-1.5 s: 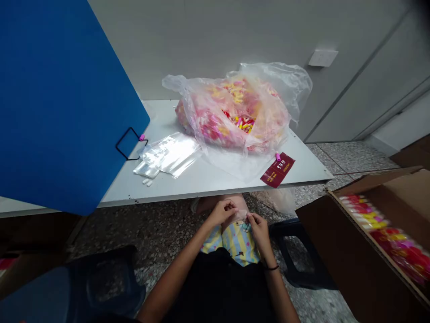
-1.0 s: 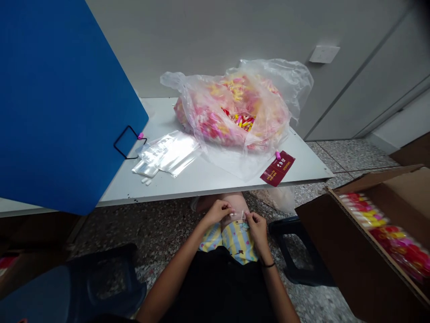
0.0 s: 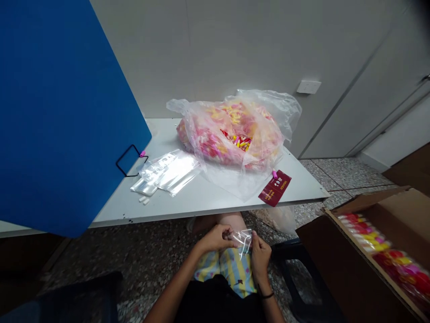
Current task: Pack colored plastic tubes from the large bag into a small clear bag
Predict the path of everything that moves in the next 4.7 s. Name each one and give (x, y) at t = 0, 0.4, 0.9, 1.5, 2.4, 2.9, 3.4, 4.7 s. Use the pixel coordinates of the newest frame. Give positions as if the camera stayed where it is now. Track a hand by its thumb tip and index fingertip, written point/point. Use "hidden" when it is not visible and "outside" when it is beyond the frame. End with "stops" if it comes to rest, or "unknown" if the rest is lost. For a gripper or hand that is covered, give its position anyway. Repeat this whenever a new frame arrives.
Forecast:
small clear plastic bag: (242, 241) (237, 219) (237, 175) (235, 163) (233, 161) stops
yellow-capped plastic tube: hidden hidden hidden hidden (243, 132) (248, 141) (246, 145) (237, 143)
left hand: (239, 249)/(232, 242) (232, 212)/(233, 223) (229, 156)/(236, 166) (228, 158)/(235, 169) (227, 159)/(233, 168) (229, 159)/(232, 165) stops
right hand: (253, 232)/(256, 249) (260, 222)/(253, 220) (262, 186)/(259, 187) (238, 148)/(237, 140) (237, 137)/(238, 138) (238, 141)/(240, 143) (240, 140)/(237, 142) (238, 142)/(238, 138)

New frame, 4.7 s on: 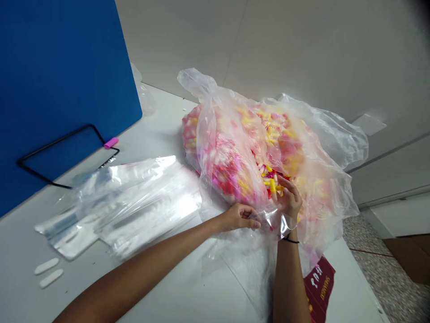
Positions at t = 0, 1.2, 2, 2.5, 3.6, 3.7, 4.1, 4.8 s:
small clear plastic bag: (270, 221) (268, 222) (259, 228) (255, 223) (254, 224) (255, 224) (254, 224) (243, 232)
yellow-capped plastic tube: (279, 189) (276, 189) (291, 192) (283, 196) (277, 196) (275, 197) (275, 204) (257, 225)
left hand: (262, 227)/(261, 223) (262, 227)/(261, 223) (250, 229)/(260, 220) (248, 233)/(265, 209) (250, 232)/(263, 218) (250, 232)/(262, 219) stops
right hand: (285, 190)/(284, 182) (272, 191)/(277, 178) (293, 191)/(301, 189) (285, 194)/(290, 190) (277, 191)/(282, 188) (276, 191)/(279, 191) (275, 192)/(276, 194) (276, 192)/(271, 199)

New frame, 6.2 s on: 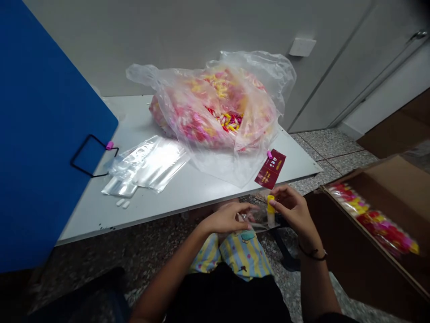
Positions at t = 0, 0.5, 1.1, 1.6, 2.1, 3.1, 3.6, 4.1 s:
small clear plastic bag: (254, 218) (267, 247) (261, 242) (255, 242) (257, 248) (251, 235) (253, 223) (253, 223)
yellow-capped plastic tube: (271, 209) (281, 247) (270, 235) (259, 233) (257, 244) (255, 230) stops
left hand: (254, 231)/(262, 209) (270, 257)/(275, 234) (271, 246)/(271, 232) (263, 240)/(264, 241) (255, 231)/(261, 231) (250, 221)/(248, 210) (251, 221)/(253, 223) (250, 219)/(252, 219)
right hand: (270, 201)/(272, 194) (280, 241)/(274, 225) (275, 241)/(267, 229) (267, 239)/(263, 235) (260, 239)/(254, 241) (267, 226)/(256, 228) (267, 220)/(259, 226) (261, 225)/(262, 226)

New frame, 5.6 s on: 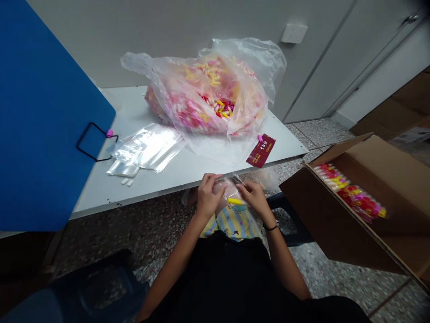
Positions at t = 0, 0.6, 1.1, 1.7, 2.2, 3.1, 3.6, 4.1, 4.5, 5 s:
small clear plastic bag: (230, 193) (223, 207) (232, 209) (233, 218) (237, 212) (242, 214) (236, 203) (223, 208) stops
yellow-capped plastic tube: (237, 202) (230, 209) (231, 211) (229, 215) (229, 207) (237, 209) (219, 204) (215, 204) (219, 205) (218, 205)
left hand: (225, 186)/(225, 178) (212, 200)/(214, 201) (213, 203)/(209, 205) (214, 208)/(212, 202) (213, 214)/(218, 211) (228, 212)/(229, 209) (214, 209)/(211, 210) (209, 209)/(207, 211) (210, 214)/(215, 210) (215, 214)/(215, 214)
right hand: (238, 185)/(243, 196) (222, 196)/(228, 194) (255, 199)/(262, 197) (258, 208)/(262, 207) (260, 202)/(262, 199) (261, 205)/(262, 201) (258, 209)/(257, 202) (231, 212)/(228, 201) (226, 215)/(225, 200) (226, 214)/(226, 199)

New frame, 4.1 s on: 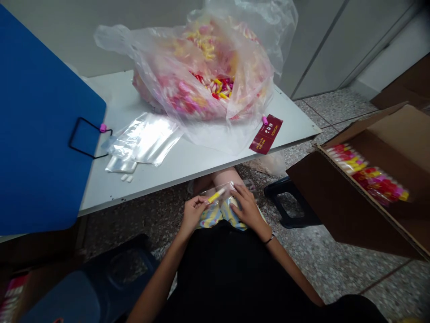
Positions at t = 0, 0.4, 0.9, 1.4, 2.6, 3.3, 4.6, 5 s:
small clear plastic bag: (225, 199) (224, 200) (224, 200) (224, 199) (228, 198) (225, 202) (236, 186) (226, 195)
yellow-capped plastic tube: (216, 196) (220, 197) (220, 196) (226, 196) (232, 198) (233, 199) (229, 194) (233, 192)
left hand: (211, 201)/(208, 203) (212, 206)/(216, 202) (217, 206)/(217, 205) (219, 208)/(219, 204) (224, 210)/(231, 206) (226, 213)/(229, 213) unknown
right hand: (233, 203)/(230, 191) (229, 205)/(227, 190) (228, 205)/(228, 189) (229, 205)/(229, 189) (230, 206)/(232, 187) (230, 208)/(232, 188) (232, 206)/(224, 198) (234, 204)/(228, 193)

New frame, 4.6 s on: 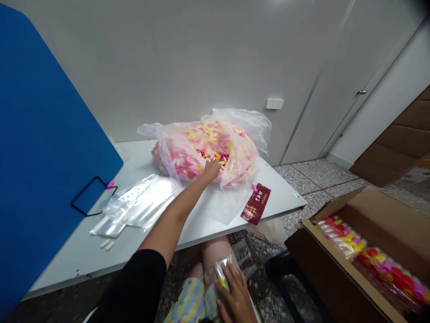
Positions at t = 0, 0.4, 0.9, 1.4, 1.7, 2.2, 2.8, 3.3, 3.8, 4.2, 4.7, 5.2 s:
small clear plastic bag: (230, 267) (217, 280) (214, 278) (213, 282) (214, 281) (215, 282) (214, 282) (215, 281) (214, 280) (214, 280) (215, 278) (213, 281)
red-capped plastic tube: hidden (210, 190) (181, 277) (190, 282) (200, 284) (207, 285) (203, 278) (206, 290) (201, 286) (202, 285) (210, 282) (217, 286)
right hand: (224, 301)/(214, 286) (226, 298)/(220, 278) (223, 302)/(225, 271) stops

